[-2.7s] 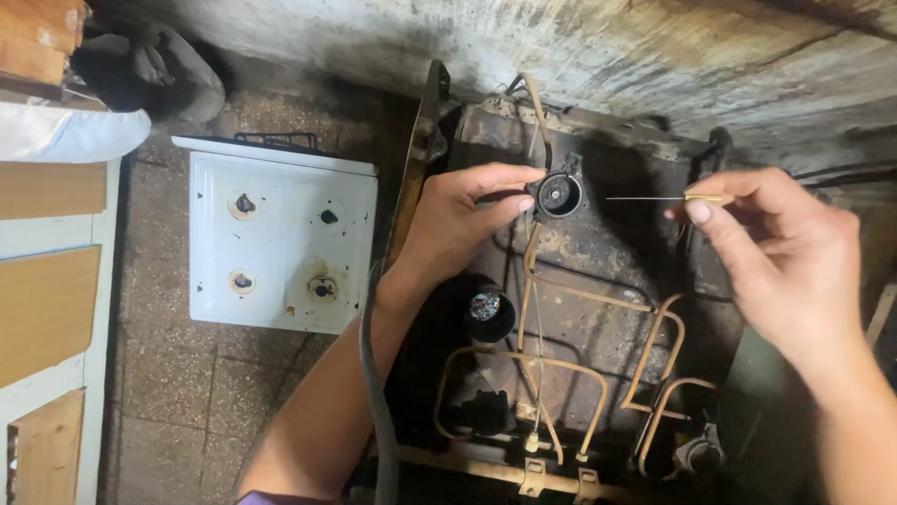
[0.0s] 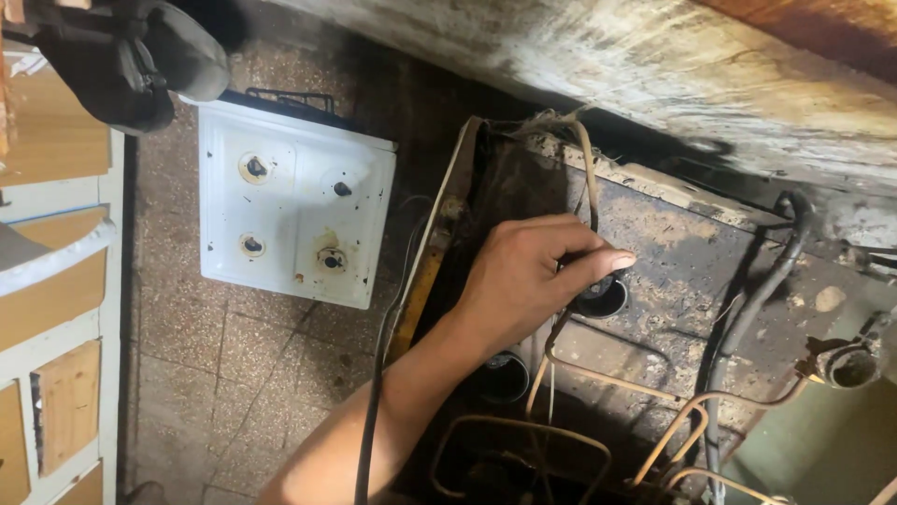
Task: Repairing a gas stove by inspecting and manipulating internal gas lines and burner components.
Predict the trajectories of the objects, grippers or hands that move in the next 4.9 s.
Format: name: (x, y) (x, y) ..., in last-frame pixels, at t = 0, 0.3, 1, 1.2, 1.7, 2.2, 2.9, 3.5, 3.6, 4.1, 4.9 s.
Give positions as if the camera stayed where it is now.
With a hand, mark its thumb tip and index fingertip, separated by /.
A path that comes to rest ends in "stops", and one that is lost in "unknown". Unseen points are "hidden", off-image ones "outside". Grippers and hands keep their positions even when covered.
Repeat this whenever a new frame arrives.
thin cleaning needle with brass handle: hidden (768, 464) (615, 322) (613, 322) (609, 325) (598, 327) (651, 352) (696, 373) (685, 394) outside outside
left hand: (618, 261)/(612, 266) (619, 261)/(611, 268) (604, 268)/(550, 286) (604, 268)/(547, 284) (602, 267)/(544, 287) (606, 267)/(545, 284) (605, 264)/(566, 285) (604, 267)/(537, 283) (608, 266)/(535, 281) (612, 250)/(582, 271) outside

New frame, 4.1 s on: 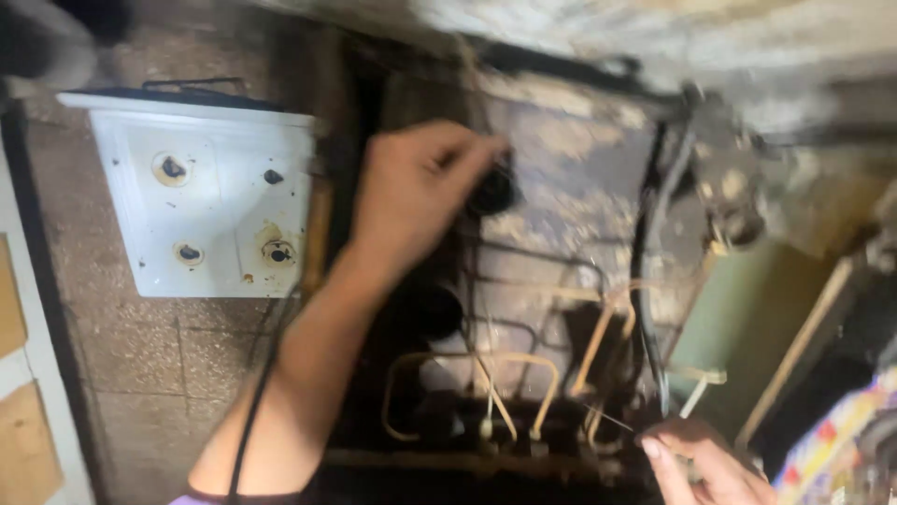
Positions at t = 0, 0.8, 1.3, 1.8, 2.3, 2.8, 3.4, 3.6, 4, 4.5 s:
thin cleaning needle with brass handle: (626, 426) outside outside outside outside hidden hidden hidden hidden hidden
white stove control knob: hidden (647, 488) (647, 488) (647, 488) (647, 488) (647, 488) (626, 456) (626, 458) (631, 475) (637, 483)
left hand: (502, 144)/(482, 175) outside (573, 498)/outside outside (581, 495)/(573, 481) outside outside outside outside outside
right hand: (662, 431)/(652, 438) outside outside outside outside outside (623, 453)/(605, 435) (623, 445)/(608, 443) (621, 463)/(620, 454) (629, 470)/(625, 458)

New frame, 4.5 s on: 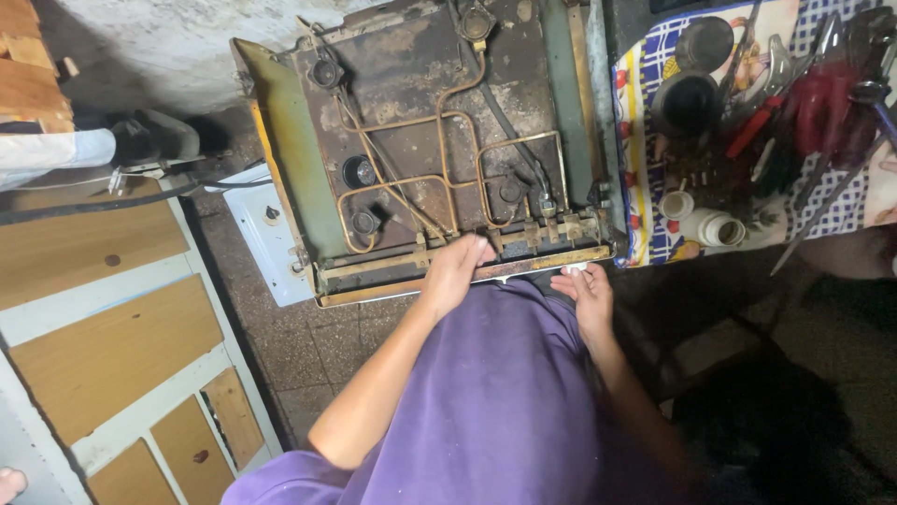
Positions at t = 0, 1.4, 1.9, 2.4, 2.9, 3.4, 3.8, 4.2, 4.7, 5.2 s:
left hand: (484, 241)/(493, 256) (508, 159)/(525, 170) (509, 157)/(525, 167) (504, 157)/(522, 166) (466, 197)/(484, 204) (471, 244)/(481, 247) (458, 249)/(470, 255) (488, 283)/(491, 286) (504, 301)/(512, 292) (497, 293)/(498, 295)
right hand: (577, 269)/(577, 265) (580, 260)/(568, 272) (577, 267)/(573, 264) (583, 267)/(570, 270) (572, 267)/(560, 271) (495, 274)/(487, 263) (492, 275)/(489, 272) (501, 273)/(495, 270) (499, 270)/(492, 272) (500, 264)/(499, 269)

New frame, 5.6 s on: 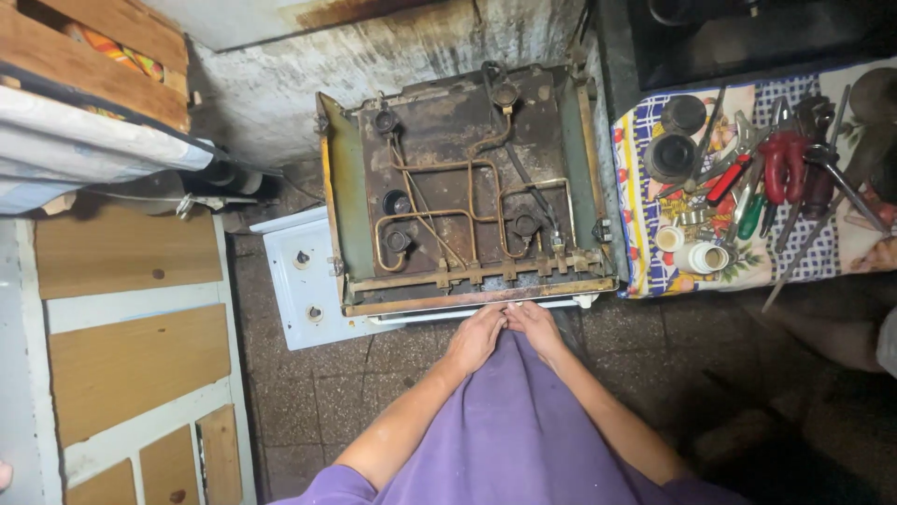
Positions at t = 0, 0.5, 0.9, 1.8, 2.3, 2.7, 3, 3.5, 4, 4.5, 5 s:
left hand: (505, 319)/(505, 324) (508, 325)/(505, 336) (497, 317)/(503, 320) (471, 315)/(478, 326) (472, 310)/(477, 324) (469, 303)/(474, 318) (470, 277)/(476, 293) (489, 83)/(504, 90) (504, 67)/(517, 79) (504, 70)/(518, 82) (492, 67)/(506, 77)
right hand: (509, 303)/(506, 308) (504, 327)/(503, 324) (542, 316)/(547, 311) (541, 300)/(538, 301) (544, 303)/(538, 306) (548, 302)/(537, 305) (541, 303)/(539, 310) (541, 310)/(549, 312) (539, 309)/(548, 317) (534, 308)/(542, 311) (557, 308)/(538, 318)

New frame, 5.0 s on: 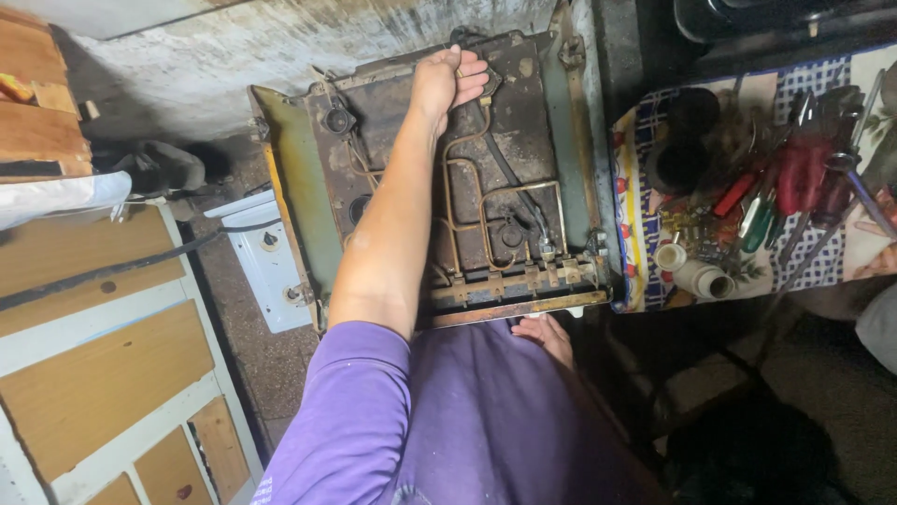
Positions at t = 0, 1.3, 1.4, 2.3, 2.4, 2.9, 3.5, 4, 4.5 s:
thin cleaning needle with brass handle: hidden (511, 91) (508, 62) hidden hidden hidden hidden hidden hidden
left hand: (457, 47)/(476, 57) (489, 108)/(483, 77) (472, 96)/(438, 69) (484, 94)/(469, 67) stops
right hand: (544, 313)/(523, 320) (525, 95)/(524, 85) (521, 64)/(519, 57) (483, 58)/(497, 61) (483, 57)/(498, 62) stops

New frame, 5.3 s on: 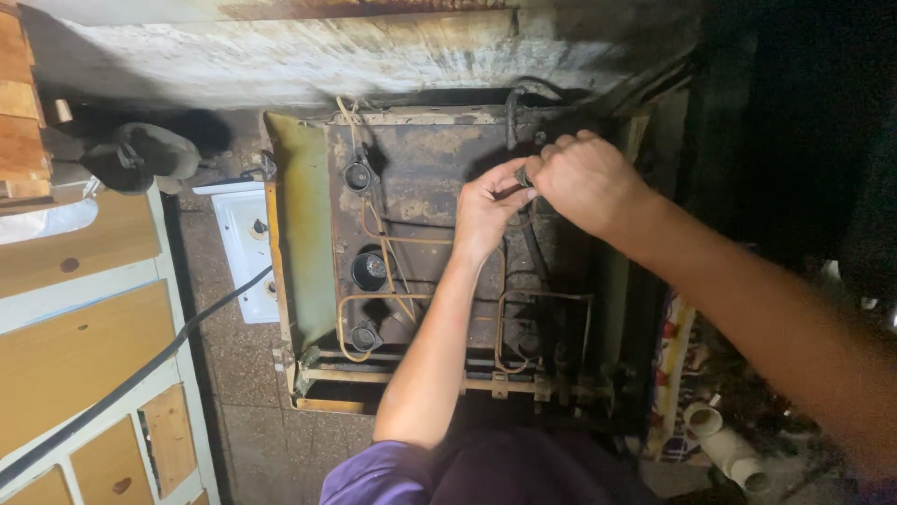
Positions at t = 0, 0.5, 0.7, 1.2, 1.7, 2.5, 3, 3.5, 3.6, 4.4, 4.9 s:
thin cleaning needle with brass handle: hidden hidden hidden hidden hidden hidden hidden (569, 165) (579, 158) (546, 166) (560, 147)
left hand: (543, 194)/(533, 159) (541, 193)/(532, 160) (544, 195)/(535, 160) (541, 193)/(532, 160) (538, 195)/(529, 161) (540, 197)/(528, 161) (541, 196)/(531, 160) (539, 194)/(532, 160) (536, 193)/(529, 160) (515, 454)/(513, 458) (538, 430)/(539, 424)
right hand: (540, 180)/(545, 175) (539, 178)/(540, 176) (542, 177)/(551, 176) (533, 184)/(547, 173) (543, 176)/(556, 179) (545, 178)/(557, 187) (545, 173)/(558, 181) (573, 167)/(586, 166) (583, 162)/(592, 161) (552, 171)/(550, 166) (572, 151)/(570, 151)

